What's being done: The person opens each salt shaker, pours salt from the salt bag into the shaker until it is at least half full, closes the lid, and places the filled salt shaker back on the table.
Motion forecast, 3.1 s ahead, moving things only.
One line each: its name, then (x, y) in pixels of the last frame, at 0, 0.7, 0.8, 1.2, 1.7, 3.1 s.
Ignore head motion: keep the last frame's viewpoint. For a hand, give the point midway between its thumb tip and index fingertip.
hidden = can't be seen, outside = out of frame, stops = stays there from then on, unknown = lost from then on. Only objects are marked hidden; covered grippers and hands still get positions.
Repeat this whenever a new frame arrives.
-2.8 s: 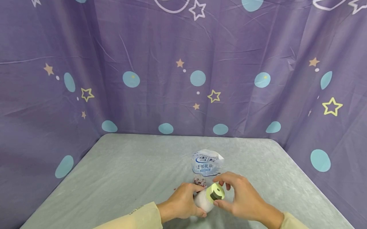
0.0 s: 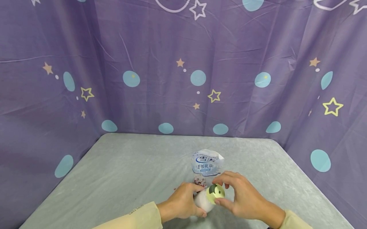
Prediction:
light green shaker lid: (216, 193) (216, 193) (216, 193) (213, 192) (208, 190) (202, 189)

